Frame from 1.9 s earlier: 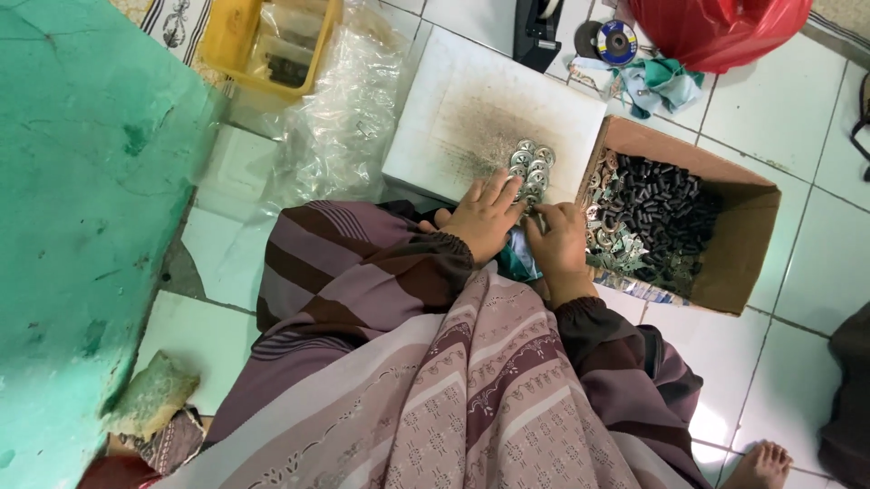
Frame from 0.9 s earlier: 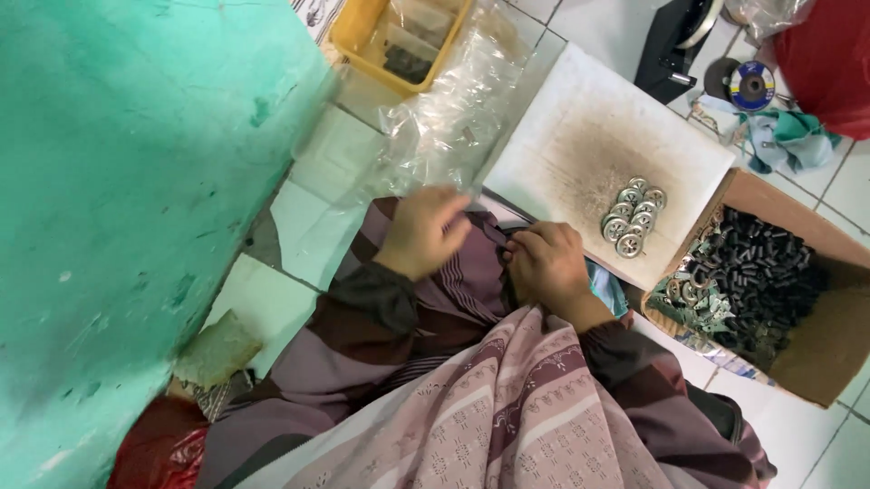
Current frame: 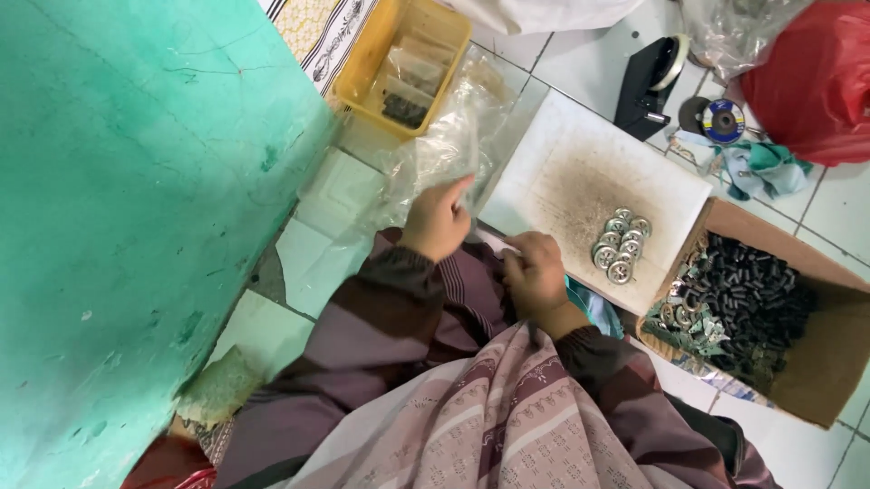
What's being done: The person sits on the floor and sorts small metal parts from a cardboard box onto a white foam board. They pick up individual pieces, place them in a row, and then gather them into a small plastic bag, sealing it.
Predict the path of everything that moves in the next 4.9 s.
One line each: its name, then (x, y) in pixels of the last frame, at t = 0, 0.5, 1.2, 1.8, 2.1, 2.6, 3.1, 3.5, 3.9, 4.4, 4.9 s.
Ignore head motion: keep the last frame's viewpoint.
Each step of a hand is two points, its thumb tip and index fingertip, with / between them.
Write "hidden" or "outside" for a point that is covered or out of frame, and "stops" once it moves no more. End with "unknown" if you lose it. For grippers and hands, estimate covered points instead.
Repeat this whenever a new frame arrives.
small clear plastic bag: (453, 160) (594, 304) (646, 325) (618, 381) (601, 371) (569, 330) (573, 366) (597, 361) (602, 387) (608, 392) (603, 363)
left hand: (462, 210)/(475, 177) (529, 339)/(558, 313) (560, 321)/(564, 306) (604, 380)/(592, 373) (565, 342)/(580, 337) (528, 319)/(557, 319) (528, 342)/(561, 344) (590, 338)/(610, 333) (576, 371)/(622, 376) (584, 361)/(626, 360) (581, 335)/(617, 331)
right hand: (508, 248)/(508, 236) (640, 283)/(654, 274) (727, 348)/(741, 349) (623, 409)/(619, 411) (606, 420)/(606, 415) (616, 287)/(631, 277) (623, 279)/(637, 279) (600, 366)/(608, 368) (666, 301)/(680, 294) (616, 272)/(633, 261) (637, 277)/(645, 270)

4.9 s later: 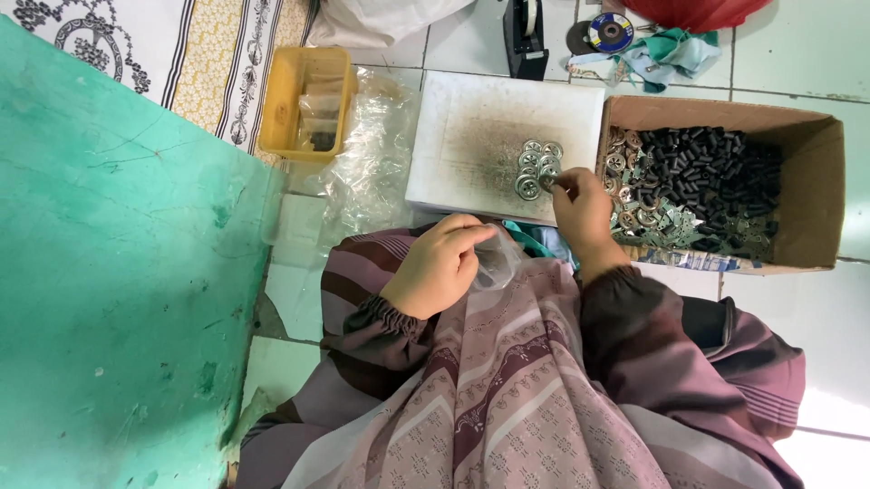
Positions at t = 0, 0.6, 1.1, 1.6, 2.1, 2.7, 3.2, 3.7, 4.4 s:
small clear plastic bag: (495, 259) (494, 258) (494, 263) (497, 260) (497, 253) (499, 246) (516, 261) (503, 257) (525, 252)
left hand: (468, 243)/(494, 228) (465, 241)/(500, 221) (467, 247)/(499, 231) (483, 236)/(509, 222) (469, 236)/(504, 218) (477, 231)/(500, 215) (489, 241)/(528, 229) (478, 239)/(513, 223) (496, 239)/(527, 222)
right hand: (554, 190)/(558, 182) (581, 179)/(586, 169) (550, 185)/(566, 172) (509, 248)/(509, 238) (530, 194)/(538, 186) (539, 205)/(543, 207) (556, 180)/(563, 171) (550, 173)/(560, 171) (575, 177)/(580, 171)

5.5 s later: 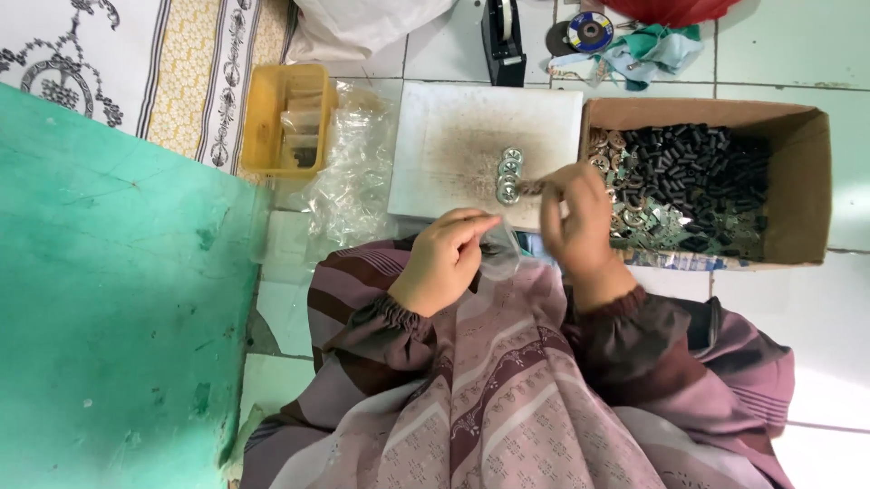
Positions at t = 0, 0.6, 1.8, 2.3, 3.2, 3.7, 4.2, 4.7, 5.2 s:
small clear plastic bag: (499, 250) (461, 268) (450, 249) (450, 249) (453, 255) (461, 254) (467, 279) (471, 264) (461, 256)
round silver metal part: (508, 168) (508, 168) (508, 168) (508, 168) (510, 169) (490, 199) hidden hidden hidden
left hand: (471, 233)/(498, 213) (432, 253)/(460, 231) (421, 236)/(446, 209) (421, 236)/(443, 212) (427, 241)/(451, 217) (437, 239)/(460, 219) (443, 260)/(470, 239) (447, 248)/(473, 231) (443, 237)/(466, 224)
right hand: (551, 185)/(543, 191) (527, 192)/(532, 186) (515, 191)/(527, 181) (505, 189)/(511, 184) (504, 178)/(528, 171) (495, 198)/(502, 196) (530, 174)/(532, 163) (507, 172)/(523, 156) (460, 251)/(457, 244)

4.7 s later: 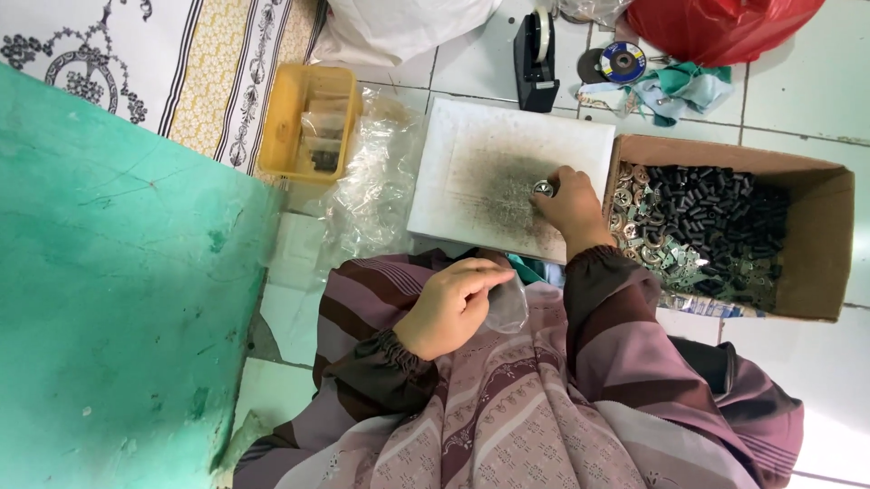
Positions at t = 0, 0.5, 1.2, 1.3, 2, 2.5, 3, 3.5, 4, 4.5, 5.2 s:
small clear plastic bag: (507, 303) (496, 291) (528, 336) (530, 330) (570, 339) (581, 197) (548, 201) (548, 195) (549, 195) (543, 193) (538, 210)
left hand: (483, 283)/(513, 269) (477, 269)/(502, 258) (492, 303)/(541, 303) (500, 292)/(545, 293) (558, 312)/(540, 312) (566, 160)/(583, 151) (529, 268)/(514, 278) (551, 225)/(563, 213) (549, 222)/(553, 187) (525, 243)/(537, 216) (513, 251)/(518, 230)
right hand: (535, 199)/(552, 183) (497, 287)/(496, 282) (564, 318)/(569, 321) (573, 314)/(580, 325) (614, 322)/(627, 319) (619, 173)/(621, 172) (560, 284)/(559, 284) (565, 238)/(567, 219) (544, 237)/(553, 199) (541, 235)/(553, 197) (513, 286)/(511, 276)

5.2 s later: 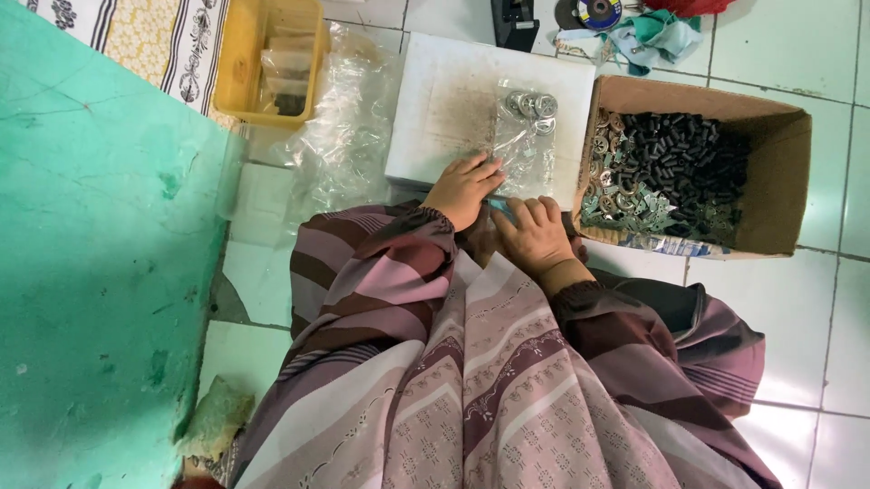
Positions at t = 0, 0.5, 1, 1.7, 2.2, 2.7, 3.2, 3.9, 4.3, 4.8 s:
small clear plastic bag: (523, 143) (518, 143) (522, 140) (526, 155) (524, 148) (525, 148) (523, 135) (527, 150) (539, 169) (527, 164)
left hand: (498, 188)/(503, 166) (498, 176)/(493, 154) (509, 189)/(504, 175) (500, 208)/(489, 205) (502, 183)/(502, 157) (514, 191)/(504, 193) (524, 152)/(504, 156) (522, 152)/(517, 158) (528, 140)/(525, 139) (517, 194)/(507, 203)
right hand: (498, 224)/(496, 213) (486, 223)/(490, 223) (563, 225)/(566, 214) (540, 217)/(543, 213) (541, 191)/(558, 178) (528, 202)/(538, 181) (558, 162)/(558, 161) (563, 163)/(564, 159) (581, 151)/(585, 145) (557, 206)/(554, 199)

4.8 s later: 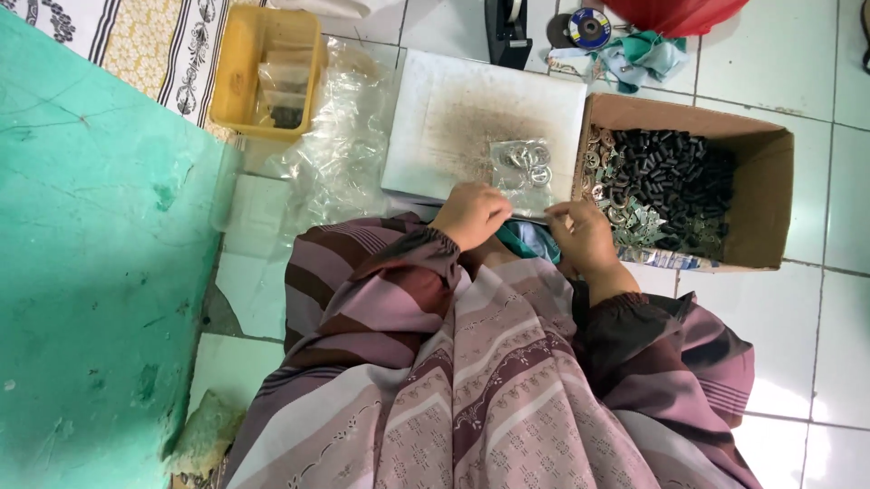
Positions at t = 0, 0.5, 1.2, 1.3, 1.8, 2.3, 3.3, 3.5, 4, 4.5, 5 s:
left hand: (511, 205)/(502, 215) (499, 205)/(485, 221) (505, 192)/(501, 194) (507, 192)/(500, 196) (510, 194)/(510, 189) (509, 183)/(507, 196) (510, 187)/(507, 193) (512, 190)/(508, 195) (513, 189)/(508, 200) (510, 184)/(504, 183) (515, 183)/(506, 190)
right hand: (550, 217)/(547, 211) (543, 218)/(544, 210) (528, 219)/(531, 203) (531, 214)/(531, 210) (533, 196)/(538, 185) (529, 196)/(524, 188) (540, 203)/(540, 198) (586, 199)/(585, 191) (527, 205)/(524, 188) (523, 211)/(524, 210) (585, 239)/(588, 237)

